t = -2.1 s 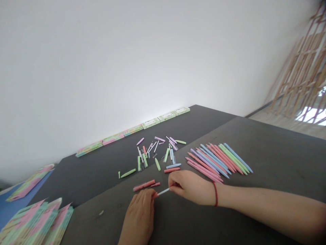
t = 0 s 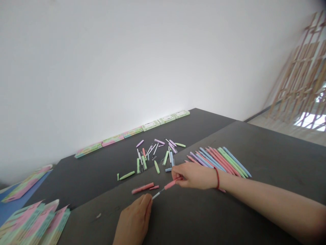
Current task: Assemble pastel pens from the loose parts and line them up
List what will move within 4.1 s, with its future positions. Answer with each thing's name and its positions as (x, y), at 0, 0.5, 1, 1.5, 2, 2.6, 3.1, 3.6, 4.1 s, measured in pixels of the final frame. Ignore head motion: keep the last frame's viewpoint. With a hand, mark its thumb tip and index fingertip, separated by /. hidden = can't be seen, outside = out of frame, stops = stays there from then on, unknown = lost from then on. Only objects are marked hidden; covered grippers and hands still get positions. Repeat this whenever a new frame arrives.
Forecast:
pink pen body with refill: (154, 197) (154, 207) (155, 208) (158, 209) (156, 207) (157, 204) (151, 199) (150, 195) (150, 200)
pink pen barrel: (171, 184) (163, 200) (164, 203) (165, 203) (164, 204) (164, 201) (161, 200) (160, 195) (161, 200)
left hand: (149, 202)/(152, 208) (156, 210)/(160, 204) (155, 210)/(160, 208) (156, 209)/(158, 216) (156, 209)/(157, 214) (155, 206)/(157, 211) (150, 204)/(155, 189) (151, 196)/(154, 186) (153, 200)/(156, 197)
right hand: (180, 182)/(177, 182) (169, 199)/(168, 197) (166, 204)/(168, 202) (169, 207)/(167, 204) (165, 203)/(171, 204) (163, 200)/(168, 201) (161, 194)/(163, 194) (162, 188)/(164, 194) (164, 192)/(166, 197)

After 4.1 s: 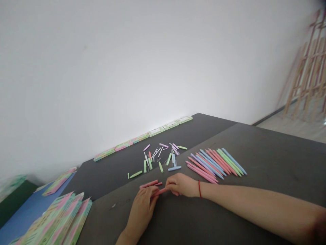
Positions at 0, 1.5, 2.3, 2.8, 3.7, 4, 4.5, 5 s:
right hand: (166, 188)/(168, 193) (166, 194)/(165, 187) (166, 194)/(168, 190) (166, 192)/(169, 193) (165, 193)/(168, 192) (166, 194)/(166, 190) (165, 195)/(166, 191) (165, 198)/(167, 193)

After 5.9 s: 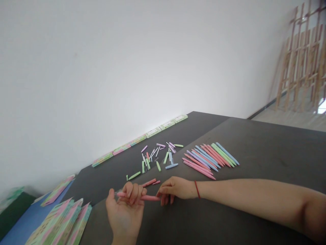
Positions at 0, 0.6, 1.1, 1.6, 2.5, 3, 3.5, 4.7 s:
pink pen body with refill: (125, 195) (122, 197) (121, 198) (125, 201) (157, 188) (160, 190) hidden (141, 187)
pink pen barrel: (151, 198) (152, 203) (153, 202) (154, 203) (167, 170) (168, 172) hidden (160, 184)
left hand: (116, 187)/(125, 201) (118, 188)/(122, 202) (117, 190)/(121, 204) (123, 192)/(126, 207) (158, 196)/(159, 192) (157, 196)/(163, 206) unknown
right hand: (158, 193)/(157, 203) (158, 192)/(157, 200) (159, 198)/(157, 206) (160, 213)/(155, 211) (162, 176)/(159, 181) (162, 175)/(160, 183) (162, 168)/(165, 170) (163, 189)/(164, 186)

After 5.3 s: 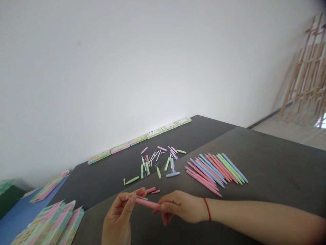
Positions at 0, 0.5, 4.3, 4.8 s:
pink pen body with refill: (143, 202) (147, 205) (125, 218) (119, 219)
pink pen barrel: (158, 207) (159, 209) (158, 223) (154, 230)
left hand: (136, 196)/(136, 200) (147, 204)/(146, 198) unknown
right hand: (160, 212)/(160, 219) (161, 216)/(159, 215) (159, 218)/(160, 226) (160, 225)/(160, 233)

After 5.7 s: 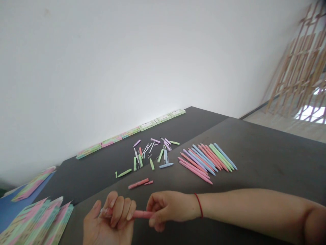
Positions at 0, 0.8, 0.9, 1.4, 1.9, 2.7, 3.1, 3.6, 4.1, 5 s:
pink pen body with refill: (111, 213) (115, 212) (115, 214) (117, 213) (118, 214) (117, 216) (117, 213) (117, 213) (139, 192) (122, 211)
pink pen barrel: (146, 214) (147, 216) (148, 217) (147, 219) (148, 219) (148, 221) (146, 220) (154, 224) (161, 203) (143, 220)
left hand: (106, 199)/(108, 215) (115, 201)/(115, 212) (118, 203)/(115, 212) (119, 205)/(116, 215) (120, 205)/(117, 215) (119, 203)/(117, 215) (121, 201)/(117, 213) (121, 201)/(116, 214) (115, 190)/(121, 184) (118, 200)/(119, 224)
right hand: (149, 227)/(149, 218) (151, 231)/(152, 222) (152, 232)/(153, 224) (150, 235)/(153, 221) (149, 235)/(152, 225) (148, 239)/(155, 225) (148, 223)/(151, 236) (148, 221)/(148, 240) (154, 206)/(158, 212) (149, 225)/(154, 232)

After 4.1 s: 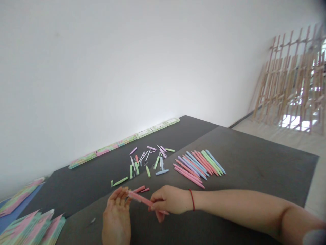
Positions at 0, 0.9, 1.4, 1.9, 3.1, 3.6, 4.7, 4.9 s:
pink pen body with refill: (137, 197) (121, 216) (117, 219) (119, 217) (134, 198) (154, 179) (177, 169) (178, 170)
pink pen barrel: (158, 208) (140, 226) (149, 238) (150, 238) (150, 208) (164, 185) (195, 181) (200, 180)
left hand: (114, 196)/(119, 190) (118, 204)/(119, 226) (113, 203)/(115, 227) (115, 200)/(117, 226) (120, 195)/(123, 189) (127, 191)/(127, 187) (141, 198)/(146, 191) (141, 198)/(146, 190)
right hand: (151, 211)/(155, 217) (146, 229)/(152, 236) (141, 238)/(157, 237) (141, 240)/(159, 239) (150, 209)/(148, 216) (164, 187)/(167, 187) (187, 170)/(185, 171) (175, 174)/(173, 175)

